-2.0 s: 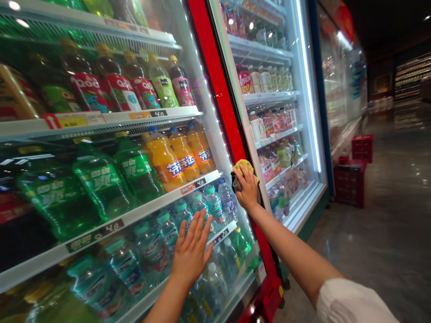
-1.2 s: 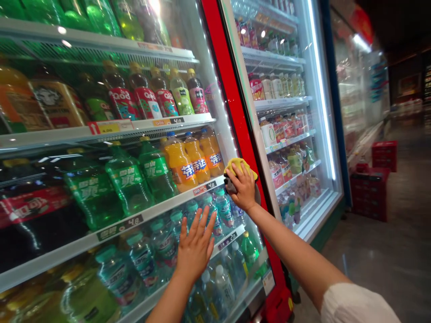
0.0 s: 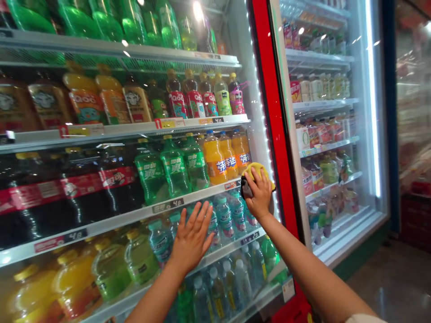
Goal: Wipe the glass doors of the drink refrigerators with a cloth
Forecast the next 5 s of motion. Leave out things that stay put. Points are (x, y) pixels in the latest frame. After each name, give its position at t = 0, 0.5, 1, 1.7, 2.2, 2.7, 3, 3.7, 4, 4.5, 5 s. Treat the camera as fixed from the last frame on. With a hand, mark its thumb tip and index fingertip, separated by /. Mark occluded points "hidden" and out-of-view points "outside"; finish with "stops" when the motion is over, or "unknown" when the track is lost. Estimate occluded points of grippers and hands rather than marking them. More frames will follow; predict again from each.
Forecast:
yellow and gray cleaning cloth: (257, 179) (239, 219) (203, 201) (185, 212) (182, 210) (181, 236) (139, 233) (75, 264) (95, 268) (54, 298) outside
left hand: (215, 232)/(213, 209) (198, 240)/(192, 217) (175, 255)/(161, 233) (164, 262)/(142, 241) (146, 275)/(123, 252) (98, 271)/(76, 252) (99, 271)/(78, 253) outside outside outside outside
right hand: (247, 190)/(244, 173) (231, 233)/(218, 222) (190, 218)/(178, 200) (173, 230)/(156, 211) (171, 225)/(156, 205) (170, 255)/(149, 251) (121, 252)/(103, 236) (59, 283)/(30, 268) (86, 286)/(55, 273) outside outside

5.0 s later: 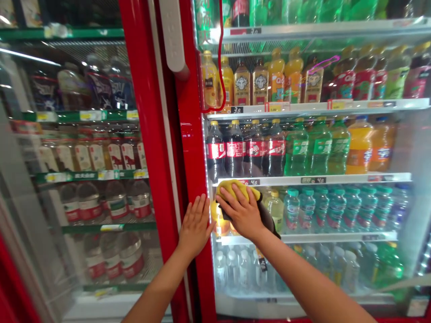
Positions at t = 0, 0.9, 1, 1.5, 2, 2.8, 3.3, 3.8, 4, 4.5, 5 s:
yellow and gray cleaning cloth: (241, 197) (225, 189) (215, 176) (205, 164) (208, 168) (217, 231) (202, 134) (204, 120) (215, 146) (228, 216) (243, 205)
left hand: (213, 219)/(209, 200) (204, 224)/(198, 203) (205, 223)/(197, 202) (202, 223)/(194, 204) (202, 227)/(193, 208) (198, 262)/(192, 242) (200, 186)/(189, 167) (198, 175)/(189, 154) (200, 192)/(191, 173) (198, 227)/(198, 209) (209, 218)/(206, 201)
right hand: (227, 210)/(216, 199) (217, 198)/(202, 193) (207, 188)/(192, 182) (197, 177)/(182, 172) (201, 182)/(185, 176) (209, 252)/(195, 247) (191, 150)/(177, 138) (192, 140)/(177, 121) (204, 164)/(190, 151) (220, 233)/(206, 226) (230, 212)/(219, 200)

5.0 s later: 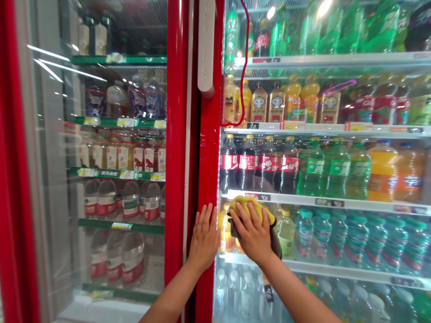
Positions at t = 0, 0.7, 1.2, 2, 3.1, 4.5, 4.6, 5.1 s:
yellow and gray cleaning cloth: (253, 218) (266, 197) (288, 203) (352, 195) (401, 205) outside outside outside
left hand: (217, 226)/(216, 208) (238, 214)/(238, 196) (261, 214)/(264, 196) (294, 216)/(301, 196) (331, 223)/(349, 203) (395, 237)/(418, 215) (402, 236)/(424, 213) (429, 230)/outside
right hand: (239, 224)/(229, 209) (252, 206)/(246, 190) (273, 214)/(268, 194) (332, 206)/(334, 183) (378, 215)/(386, 190) (429, 221)/(429, 194) outside outside

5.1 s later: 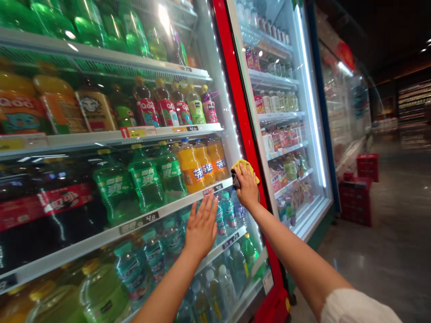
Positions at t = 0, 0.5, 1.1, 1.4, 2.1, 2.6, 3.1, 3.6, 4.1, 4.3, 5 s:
yellow and gray cleaning cloth: (244, 174) (248, 155) (240, 148) (239, 163) (223, 159) (210, 165) (181, 187) (140, 201) (95, 205) (120, 210) (35, 217)
left hand: (217, 221)/(218, 199) (220, 207)/(222, 186) (211, 197)/(211, 176) (206, 197)/(205, 175) (182, 205)/(174, 180) (156, 211)/(142, 184) (126, 225)/(109, 198) (59, 247)/(10, 222) outside outside outside
right hand: (241, 188)/(234, 167) (245, 166)/(242, 147) (235, 157)/(231, 138) (237, 174)/(228, 158) (216, 168)/(213, 149) (205, 177)/(196, 158) (176, 204)/(156, 192) (131, 222)/(102, 210) (77, 233)/(41, 209) (108, 234)/(75, 221) (22, 241)/outside

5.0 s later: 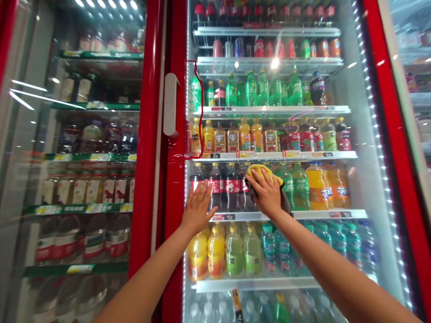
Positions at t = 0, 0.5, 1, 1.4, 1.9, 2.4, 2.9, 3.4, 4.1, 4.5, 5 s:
yellow and gray cleaning cloth: (264, 181) (240, 185) (211, 195) (194, 194) (184, 171) (200, 167) (214, 171) (243, 171) (261, 157) (282, 166) (302, 159)
left hand: (215, 205)/(211, 185) (198, 208)/(195, 187) (183, 214)/(178, 193) (177, 223)/(172, 200) (180, 221)/(175, 200) (181, 214)/(179, 193) (192, 196)/(189, 177) (213, 180)/(209, 162) (237, 171)/(229, 153) (254, 174)/(258, 156) (265, 166)/(273, 144)
right hand: (255, 191)/(246, 176) (230, 195)/(220, 183) (205, 205)/(190, 200) (186, 206)/(171, 199) (174, 180)/(164, 172) (188, 178)/(184, 160) (203, 181)/(197, 166) (234, 178)/(227, 163) (253, 168)/(247, 153) (270, 177)/(266, 160) (288, 172)/(284, 156)

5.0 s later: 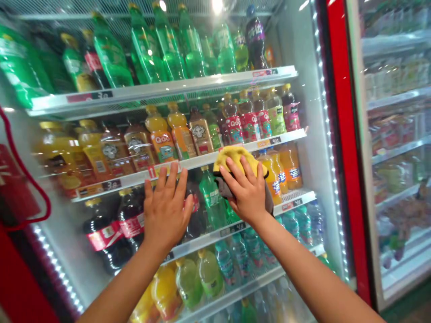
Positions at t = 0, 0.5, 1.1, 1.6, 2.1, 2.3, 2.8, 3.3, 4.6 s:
yellow and gray cleaning cloth: (241, 170) (243, 195) (259, 174) (280, 167) (297, 162) (314, 145) (322, 143) (337, 136) (326, 116)
left hand: (191, 197)/(187, 169) (201, 202)/(203, 173) (210, 197)/(210, 162) (252, 189)/(258, 158) (269, 174)/(280, 150) (274, 169)/(286, 147) (290, 166)/(307, 143) (290, 156)/(308, 134) (270, 155)/(280, 135)
right hand: (226, 193)/(217, 173) (235, 206)/(219, 190) (254, 190)/(234, 175) (280, 186)/(261, 164) (293, 186)/(280, 156) (313, 168)/(301, 139) (322, 162)/(303, 142) (334, 157)/(333, 125) (325, 140)/(309, 109)

